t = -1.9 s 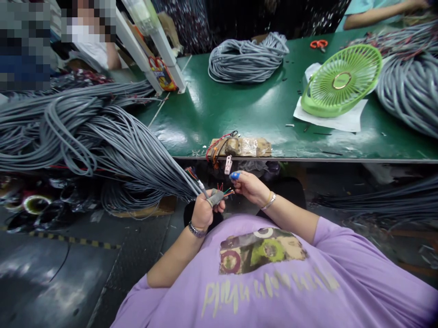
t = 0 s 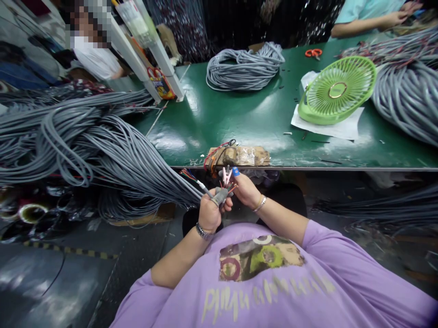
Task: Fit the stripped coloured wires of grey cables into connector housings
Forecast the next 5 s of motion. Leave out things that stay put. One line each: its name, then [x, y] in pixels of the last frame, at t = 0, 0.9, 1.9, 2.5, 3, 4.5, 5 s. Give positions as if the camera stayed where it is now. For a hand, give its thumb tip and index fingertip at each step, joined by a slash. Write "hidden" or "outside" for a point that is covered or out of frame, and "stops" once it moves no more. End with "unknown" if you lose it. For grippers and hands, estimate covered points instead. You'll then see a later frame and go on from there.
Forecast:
left hand: [226, 189]/[227, 197] [227, 192]/[229, 202] [224, 191]/[226, 201] [223, 194]/[225, 203] [228, 196]/[228, 206] [225, 187]/[226, 197] [227, 188]/[227, 198]
right hand: [232, 165]/[224, 177] [233, 162]/[224, 174] [232, 161]/[222, 174] [232, 187]/[230, 188] [229, 191]/[229, 192] [230, 162]/[222, 176] [230, 162]/[223, 175]

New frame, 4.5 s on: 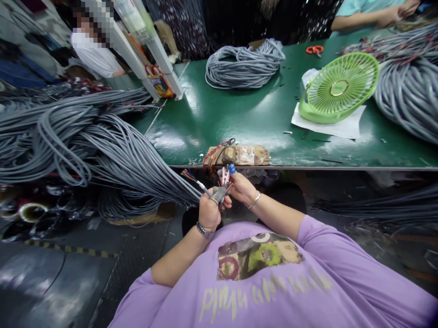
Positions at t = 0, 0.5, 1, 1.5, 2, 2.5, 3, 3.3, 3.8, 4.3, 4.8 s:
left hand: [224, 187]/[225, 197] [226, 188]/[227, 198] [226, 189]/[227, 198] [225, 193]/[227, 202] [224, 189]/[224, 196] [225, 189]/[225, 197] [223, 198]/[225, 206] [231, 204]/[231, 213] [226, 198]/[228, 205] [229, 204]/[230, 211] [228, 196]/[228, 203]
right hand: [230, 162]/[222, 175] [230, 162]/[222, 175] [232, 161]/[223, 176] [230, 163]/[221, 173] [229, 165]/[221, 172] [230, 164]/[222, 173] [230, 174]/[226, 189] [228, 197]/[230, 197] stops

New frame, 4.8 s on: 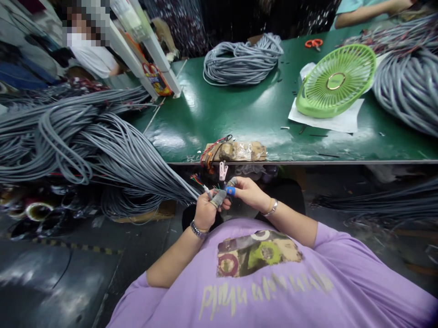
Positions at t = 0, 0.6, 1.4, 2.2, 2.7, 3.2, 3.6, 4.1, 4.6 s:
left hand: [225, 191]/[225, 198] [220, 194]/[221, 200] [216, 193]/[218, 199] [216, 189]/[218, 196] [220, 185]/[222, 192] [222, 190]/[222, 197] [218, 189]/[220, 197] [221, 186]/[222, 193] [220, 191]/[221, 199]
right hand: [225, 191]/[230, 191] [221, 190]/[225, 192] [219, 193]/[223, 193] [226, 165]/[222, 177] [227, 157]/[219, 171] [231, 157]/[218, 172] [224, 163]/[218, 172] [226, 157]/[218, 169] [229, 159]/[218, 171]

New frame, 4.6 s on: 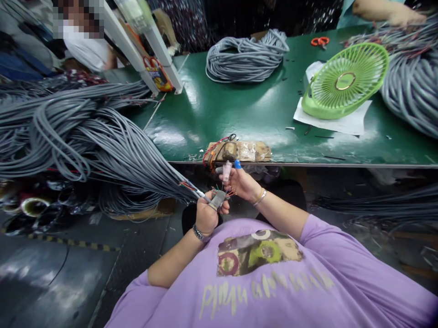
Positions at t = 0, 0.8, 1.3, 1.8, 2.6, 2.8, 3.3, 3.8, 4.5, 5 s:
left hand: [223, 192]/[224, 200] [225, 186]/[226, 194] [219, 190]/[221, 196] [222, 185]/[223, 192] [222, 186]/[224, 193] [222, 184]/[224, 191] [224, 184]/[225, 192] [223, 194]/[225, 198] [227, 196]/[229, 203] [226, 185]/[227, 191]
right hand: [233, 159]/[221, 172] [233, 157]/[221, 171] [229, 164]/[221, 171] [228, 160]/[223, 170] [230, 159]/[222, 169] [229, 159]/[221, 169] [231, 158]/[222, 169] [230, 169]/[225, 184] [230, 183]/[235, 186] [230, 159]/[221, 173]

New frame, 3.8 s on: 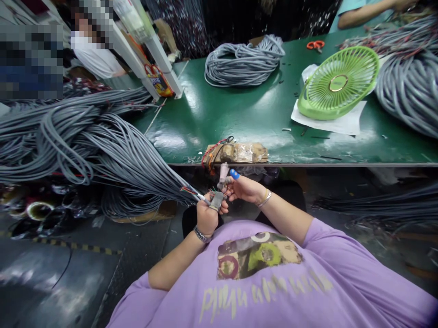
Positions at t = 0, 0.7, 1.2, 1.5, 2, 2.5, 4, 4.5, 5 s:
left hand: [220, 195]/[223, 199] [225, 197]/[227, 204] [223, 186]/[225, 192] [224, 186]/[225, 192] [223, 188]/[224, 194] [219, 187]/[220, 194] [221, 184]/[222, 192] [217, 188]/[219, 194] [220, 185]/[220, 191]
right hand: [227, 171]/[223, 185] [227, 184]/[233, 187] [227, 161]/[218, 175] [224, 163]/[219, 173] [230, 160]/[219, 175] [227, 164]/[221, 175] [226, 161]/[219, 171] [227, 162]/[218, 173] [228, 163]/[223, 175]

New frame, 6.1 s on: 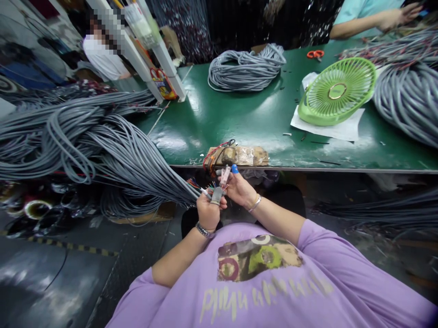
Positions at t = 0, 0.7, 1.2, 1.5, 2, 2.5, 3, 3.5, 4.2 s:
left hand: [220, 189]/[220, 194] [229, 200]/[227, 207] [224, 194]/[226, 202] [228, 196]/[230, 204] [221, 190]/[225, 196] [225, 187]/[228, 193] [225, 191]/[228, 199] [226, 187]/[228, 196] [226, 187]/[230, 197]
right hand: [233, 163]/[222, 174] [223, 194]/[227, 194] [229, 191]/[230, 193] [223, 192]/[227, 193] [231, 171]/[228, 181] [228, 163]/[219, 176] [230, 162]/[218, 176] [231, 163]/[221, 175] [230, 160]/[221, 172]

